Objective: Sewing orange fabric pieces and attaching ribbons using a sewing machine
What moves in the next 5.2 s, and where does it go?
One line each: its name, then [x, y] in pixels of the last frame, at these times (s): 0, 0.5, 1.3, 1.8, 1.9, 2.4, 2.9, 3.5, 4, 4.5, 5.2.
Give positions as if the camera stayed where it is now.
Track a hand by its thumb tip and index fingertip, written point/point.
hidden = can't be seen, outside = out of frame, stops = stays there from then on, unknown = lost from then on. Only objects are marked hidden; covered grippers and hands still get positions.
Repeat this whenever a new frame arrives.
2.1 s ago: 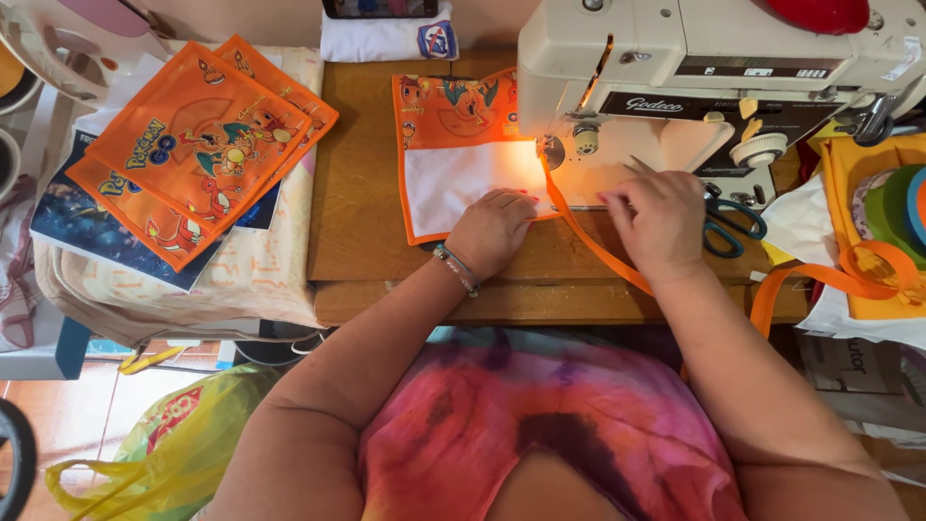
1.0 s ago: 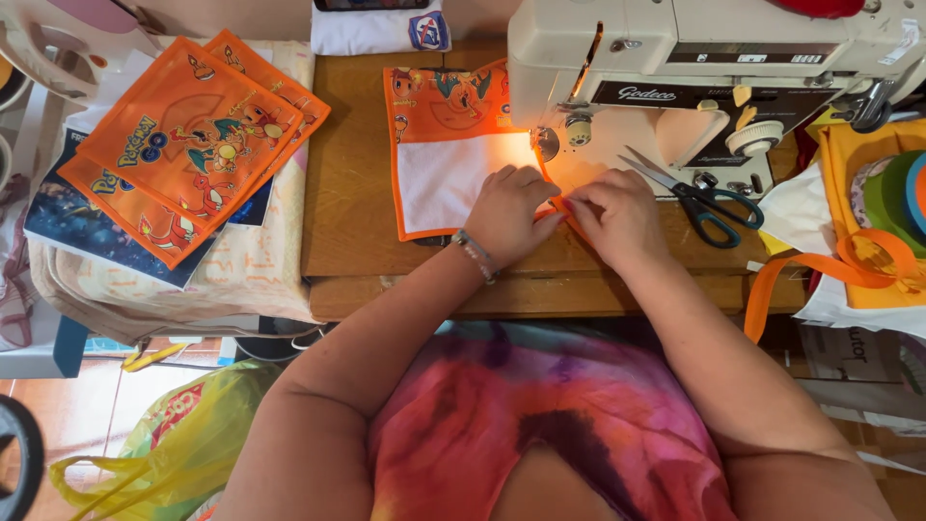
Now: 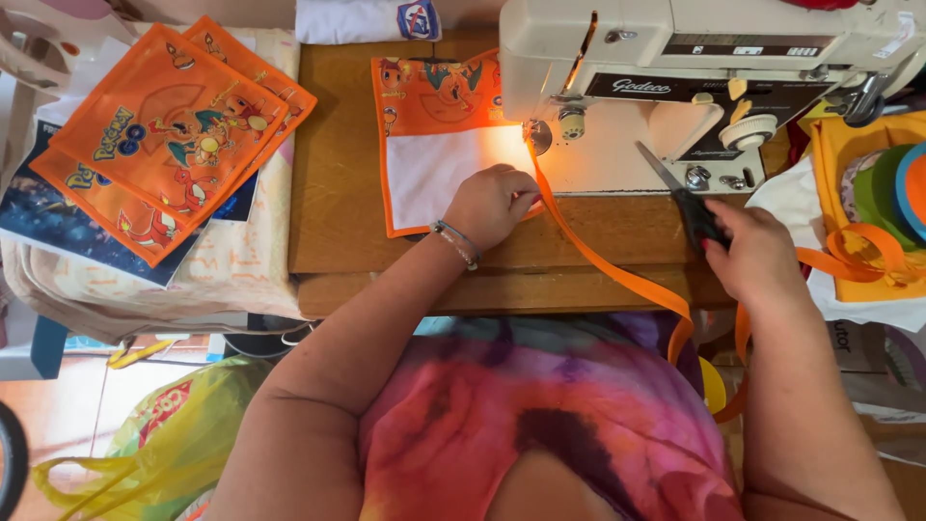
long orange ribbon: [619, 275] [616, 273] [629, 280] [610, 273] [610, 273] [588, 258] [570, 277] [561, 288] [564, 284] [560, 282] [563, 292]
black and teal scissors: [692, 207] [689, 229] [597, 232] [666, 189] [667, 180] stops
left hand: [531, 195]/[533, 202] [541, 189]/[542, 200] [558, 206]/[548, 203] [343, 358]/[336, 368] [298, 394]/[310, 387] [513, 255]/[516, 226] [523, 204]/[531, 201] [535, 210]/[531, 169] [528, 216]/[528, 171] [527, 216]/[527, 176] [523, 217]/[535, 169]
right hand: [712, 242]/[710, 199] [723, 265]/[711, 223] [618, 252]/[597, 213] [677, 226]/[687, 202] [657, 214]/[663, 195] [565, 215]/[560, 195] [549, 217]/[550, 188] [542, 230]/[547, 199] [544, 204]/[547, 177] [539, 187]/[539, 173] [537, 209]/[536, 190]

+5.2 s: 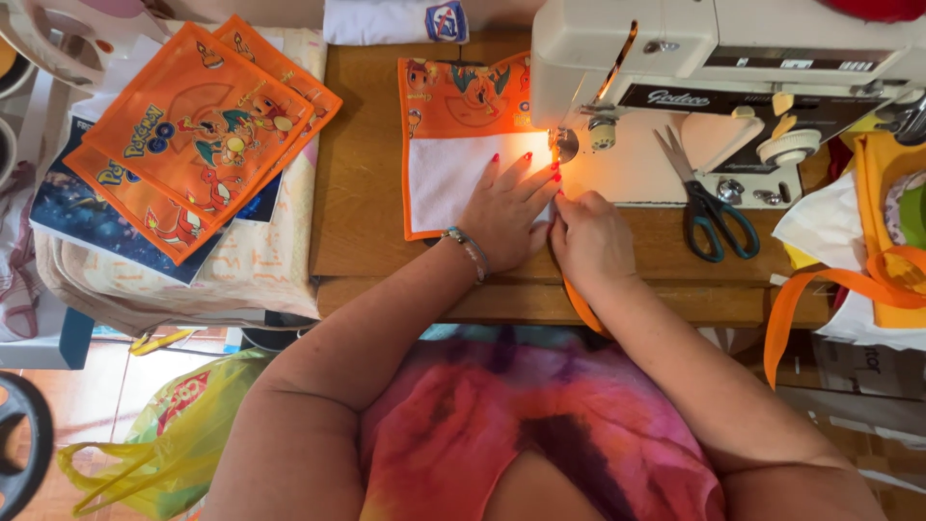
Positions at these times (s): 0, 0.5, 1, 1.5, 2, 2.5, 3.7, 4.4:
orange and white printed fabric piece: [475, 145] [474, 133] [475, 120] [478, 106] [477, 106] [476, 105] [477, 102] [478, 88]
long orange ribbon: [582, 305] [587, 299] [601, 301] [606, 298] [592, 286] [596, 299] [559, 187] [553, 176]
left hand: [544, 228]/[558, 180] [544, 216]/[555, 171] [543, 205]/[550, 162] [545, 193]/[542, 144] [535, 194]/[552, 180] [537, 190]/[550, 182] [546, 220]/[557, 182] [543, 202]/[554, 167]
right hand: [558, 220]/[559, 200] [557, 209]/[559, 189] [558, 194]/[558, 182] [564, 182]/[564, 167] [565, 202]/[564, 182] [564, 208]/[563, 194] [559, 210]/[557, 203] [557, 188]/[558, 183]

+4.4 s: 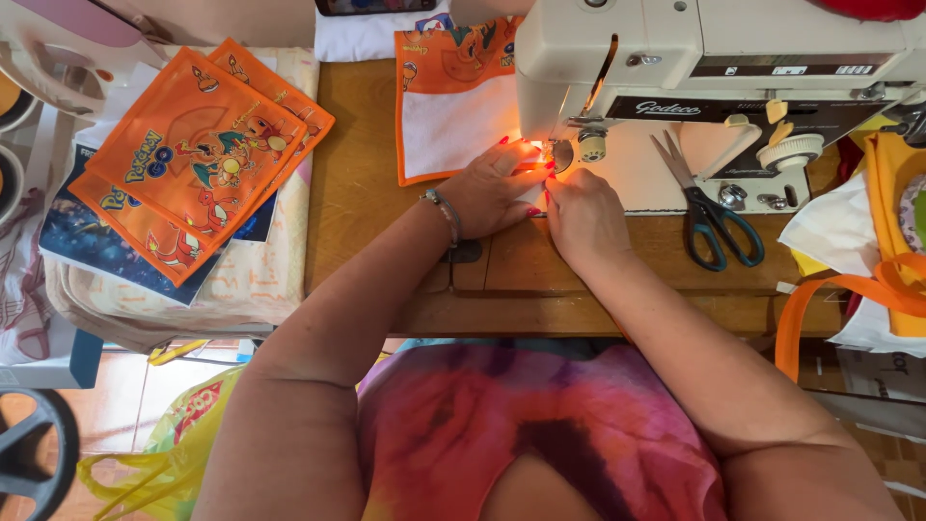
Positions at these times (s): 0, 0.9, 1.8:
right hand: [552, 198]/[553, 194] [553, 192]/[555, 183] [561, 222]/[557, 206]

